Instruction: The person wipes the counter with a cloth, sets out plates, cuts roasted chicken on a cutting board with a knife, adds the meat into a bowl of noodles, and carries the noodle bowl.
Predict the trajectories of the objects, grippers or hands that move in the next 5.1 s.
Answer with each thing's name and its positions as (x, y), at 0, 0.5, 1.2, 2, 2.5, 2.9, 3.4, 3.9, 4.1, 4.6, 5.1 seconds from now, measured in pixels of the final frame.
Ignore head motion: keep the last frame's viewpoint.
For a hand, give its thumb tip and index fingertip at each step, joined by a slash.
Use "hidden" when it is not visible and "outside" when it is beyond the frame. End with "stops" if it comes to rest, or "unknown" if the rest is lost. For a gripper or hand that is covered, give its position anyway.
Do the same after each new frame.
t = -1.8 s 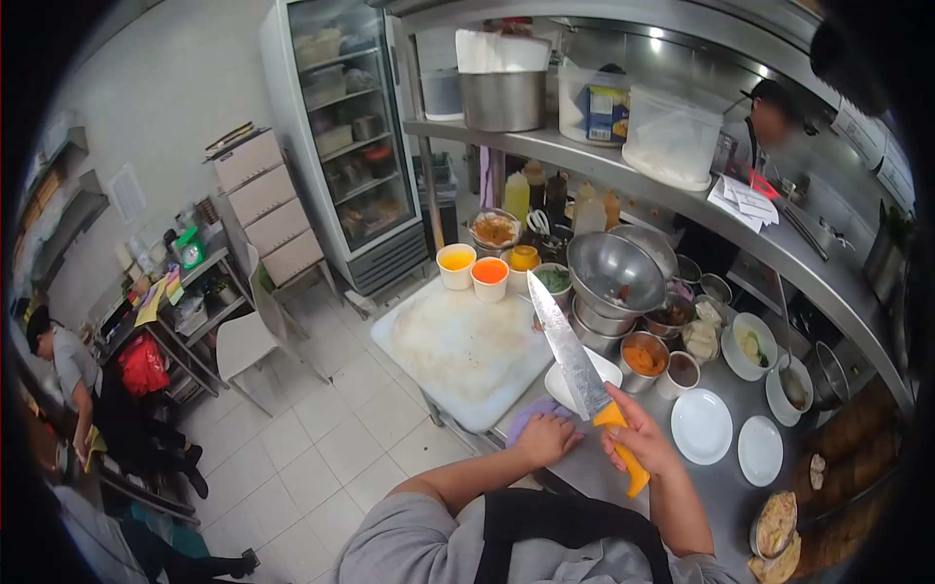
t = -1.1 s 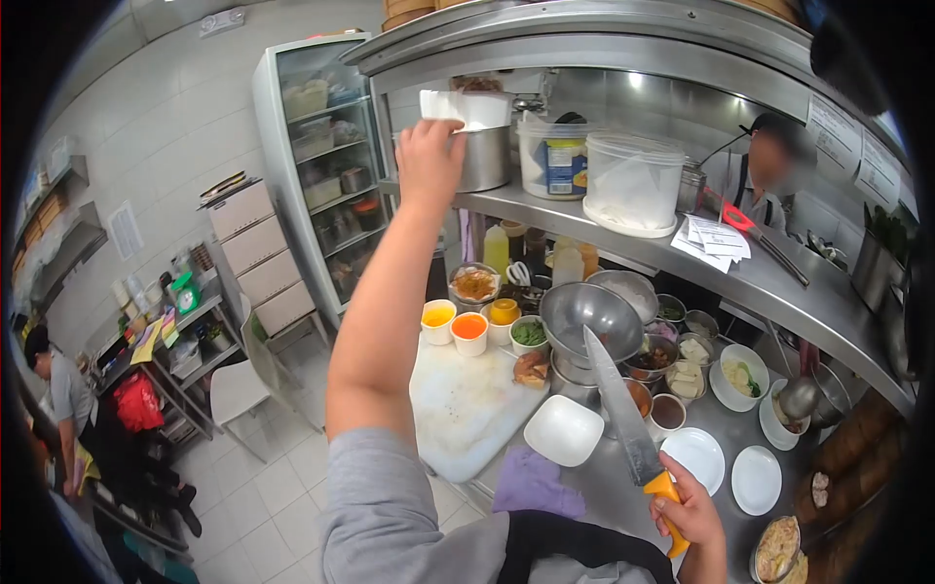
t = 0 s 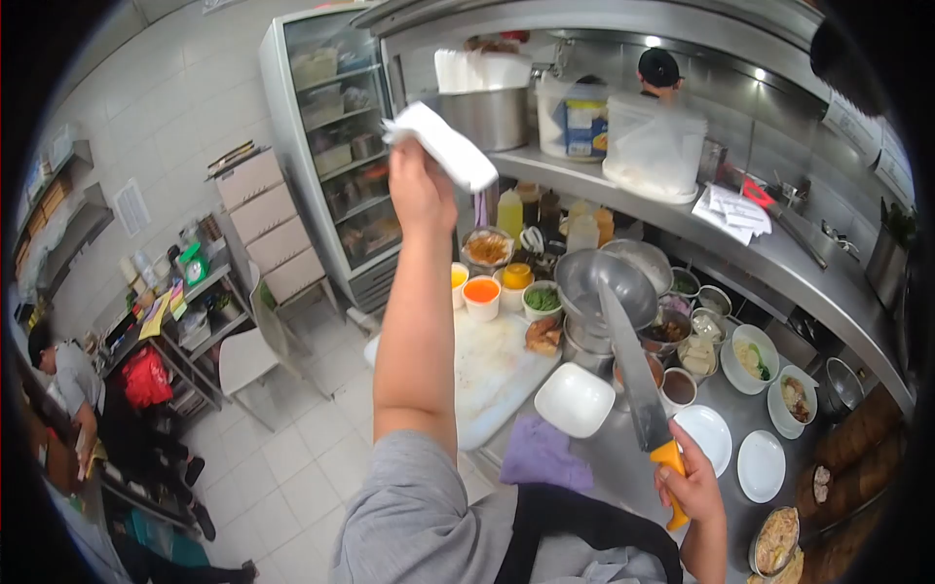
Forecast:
chef's knife with orange handle: (643, 403) (540, 347) (537, 454) (552, 450) (482, 428) (499, 397) (513, 414) (496, 416) (506, 429) (480, 432) (443, 432)
white paper towel: (443, 145) (526, 367) (448, 373) (390, 389) (378, 364) (355, 386) (345, 397) (358, 370) (381, 340) (451, 375) (438, 365)
left hand: (408, 131)/(418, 119) (521, 349)/(535, 334) (407, 353)/(438, 342) (362, 382)/(378, 369) (356, 357)/(371, 347) (336, 381)/(349, 370) (322, 392)/(335, 383) (339, 364)/(353, 356) (377, 335)/(388, 336) (465, 368)/(466, 355) (435, 371)/(434, 354)
right hand: (662, 471)/(668, 423) (568, 423)/(559, 384) (591, 511)/(576, 484) (573, 476)/(572, 448) (486, 456)/(498, 427) (506, 409)/(520, 387) (521, 434)/(528, 408) (510, 433)/(509, 408) (521, 455)/(520, 428) (483, 456)/(495, 430) (453, 454)/(460, 426)

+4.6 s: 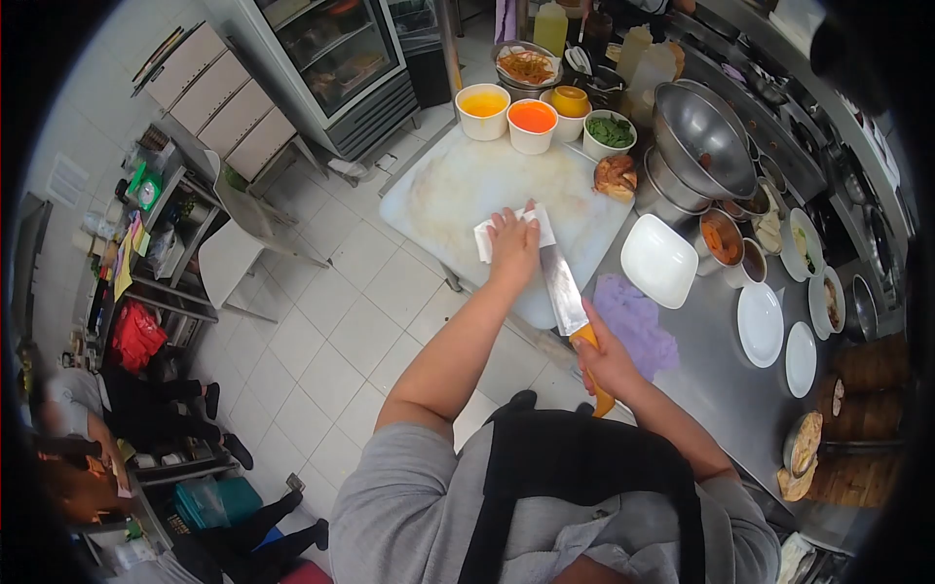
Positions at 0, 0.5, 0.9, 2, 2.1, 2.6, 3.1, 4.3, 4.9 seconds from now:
chef's knife with orange handle: (570, 310) (535, 321) (605, 311) (521, 323) (525, 324) (546, 327) (541, 223) stops
purple cloth: (634, 324) (634, 324) (634, 324) (634, 324) (634, 324) (634, 324) (634, 324) (608, 327) (669, 336)
white paper towel: (513, 231) (499, 220) (395, 229) (450, 277) (463, 267) (472, 253) (391, 250) (743, 335) (680, 146)
left hand: (533, 221)/(527, 201) (497, 229)/(489, 205) (399, 237)/(376, 212) (443, 300)/(430, 247) (449, 302)/(447, 244) (486, 254)/(450, 224) (419, 256)/(394, 223) (652, 328)/(632, 298) (696, 327)/(704, 315)
right hand: (576, 342)/(582, 303) (553, 351)/(549, 307) (611, 355)/(612, 313) (561, 369)/(544, 323) unknown

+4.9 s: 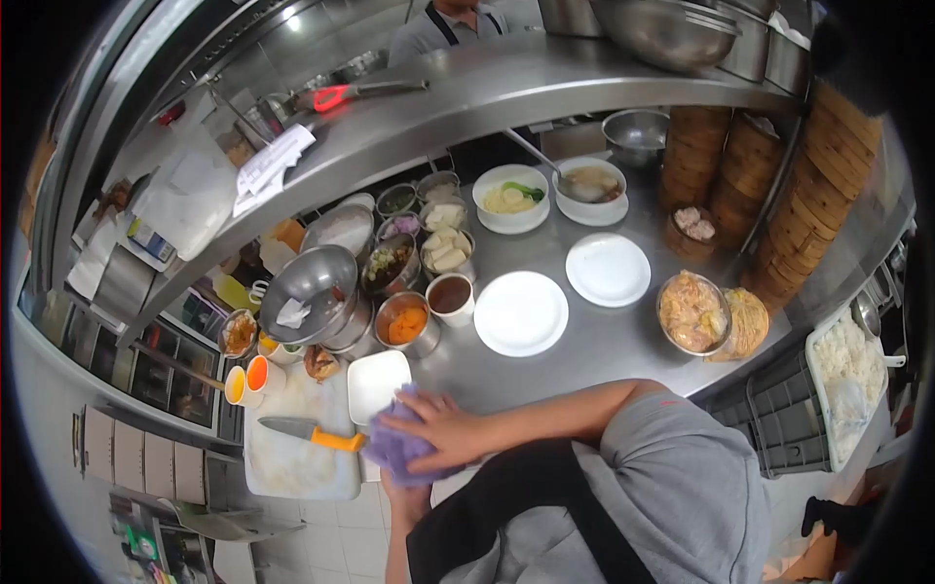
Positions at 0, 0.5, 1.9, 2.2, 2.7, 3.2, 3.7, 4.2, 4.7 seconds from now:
purple cloth: (409, 438) (535, 299) (459, 360) (439, 409) stops
left hand: (380, 436)/(396, 412) (526, 396)/(524, 371) (610, 377)/(609, 380) (476, 432)/(470, 450) (387, 449)/(370, 432) (295, 451)/(275, 442) (298, 454)/(288, 444) stops
right hand: (418, 456)/(387, 415) (528, 273)/(532, 266) (450, 349)/(454, 333) (418, 396)/(416, 377) (271, 407)/(270, 403) (247, 277)/(251, 275) (277, 292)/(279, 288) (290, 288)/(291, 284) (241, 271)/(242, 267)

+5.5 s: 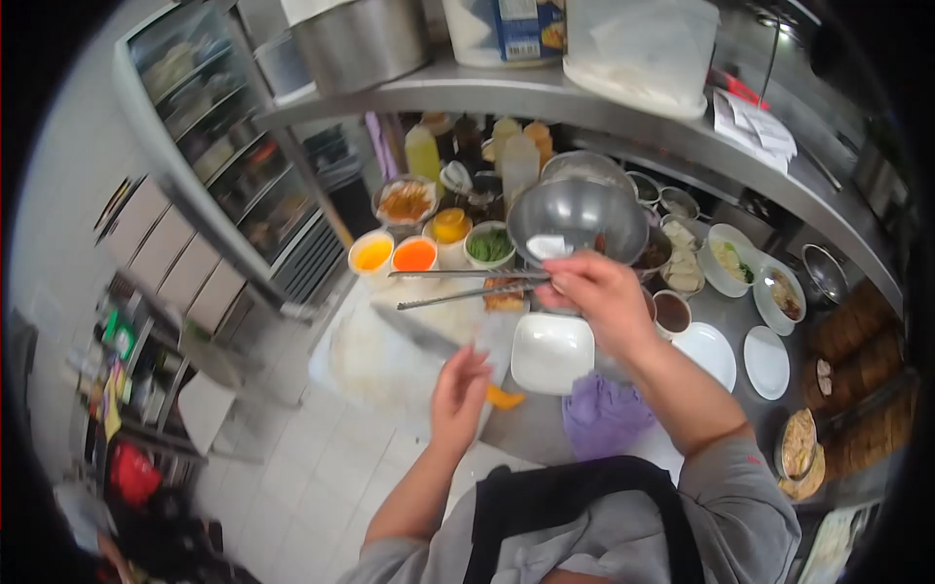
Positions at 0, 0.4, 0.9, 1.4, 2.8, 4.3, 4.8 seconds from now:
thin metal tongs: (482, 285) (680, 408) (737, 391) (824, 298) hidden (803, 306) (807, 302)
left hand: (480, 377)/(469, 346) (700, 403)/(686, 383) (743, 399)/(733, 360) (604, 430)/(589, 412) (609, 433)/(588, 413) (621, 424)/(591, 405) (617, 425)/(588, 405)
right hand: (560, 273)/(545, 265) (701, 409)/(694, 402) (792, 347)/(786, 331) (833, 301)/(832, 301) (795, 256)/(794, 247) (812, 293)/(811, 290) (811, 270)/(810, 265)

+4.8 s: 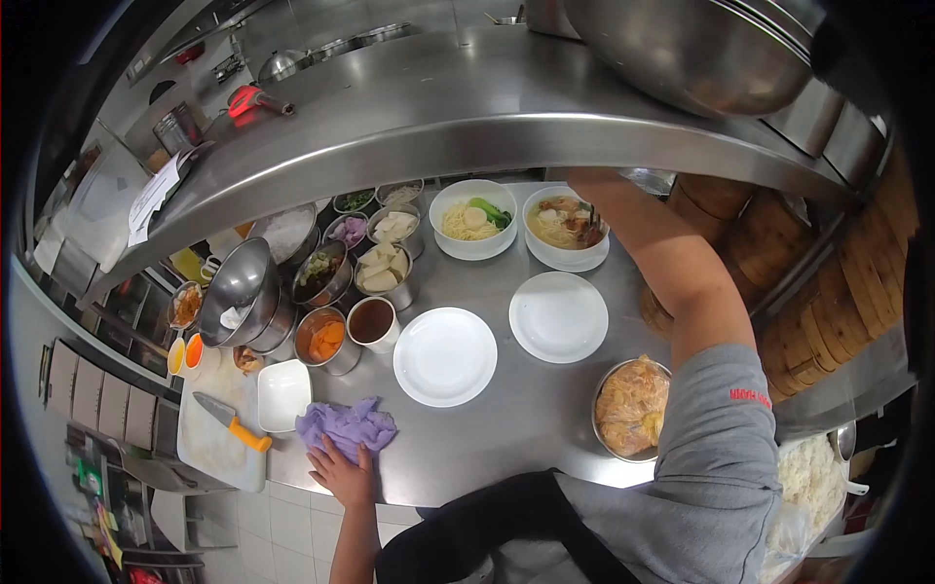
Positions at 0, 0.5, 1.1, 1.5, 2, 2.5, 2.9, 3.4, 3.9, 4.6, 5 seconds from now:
thin metal tongs: (593, 218) (576, 220) (591, 219) (587, 195) (561, 205) (587, 194) (563, 204) (555, 205) (563, 195) (557, 194) (555, 194)
right hand: (580, 176)/(578, 172) (557, 179)/(555, 174) (602, 202)/(600, 196) (603, 176)/(603, 177) (570, 208)/(573, 206) (602, 186)/(602, 185) (575, 197)/(575, 198) (558, 197)/(564, 195) (574, 186)/(574, 185) (564, 161)/(565, 147) (553, 177)/(550, 154)

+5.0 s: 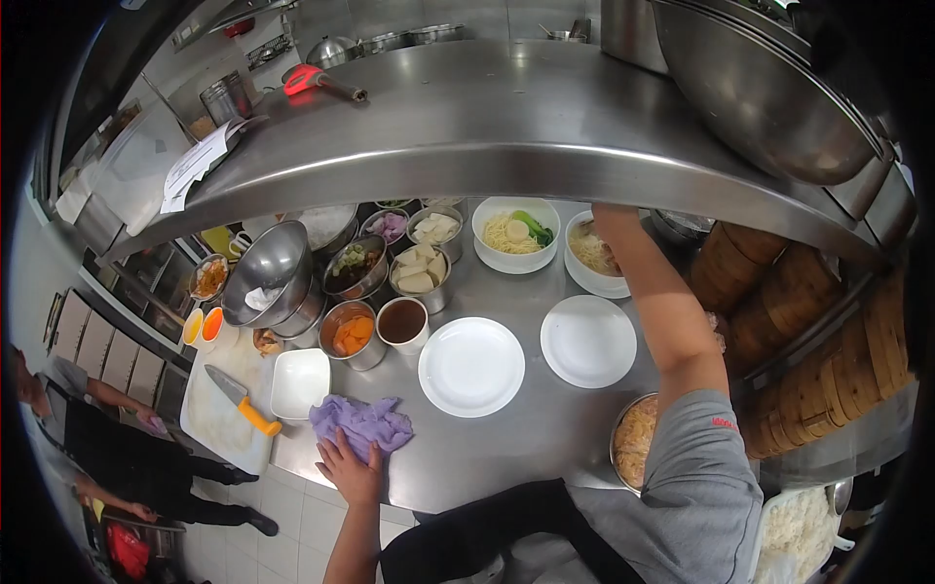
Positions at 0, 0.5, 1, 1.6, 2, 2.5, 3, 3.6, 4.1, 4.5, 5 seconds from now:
thin metal tongs: (601, 219) (598, 219) (601, 225) (627, 205) (651, 201) (641, 252) (604, 241) (629, 234) (622, 229) (617, 226) (646, 240)
green bok choy piece: hidden hidden (589, 229) (602, 215) (618, 208) (596, 236) stops
right hand: (601, 201)/(600, 178) (608, 188)/(609, 177) (616, 219)/(615, 219) (639, 204)/(640, 198) (660, 197)/(661, 192) (658, 256)/(658, 249) (608, 240)/(613, 238) (643, 234)/(643, 231) (606, 229)/(606, 226) (634, 219)/(635, 218) (665, 249)/(661, 234)

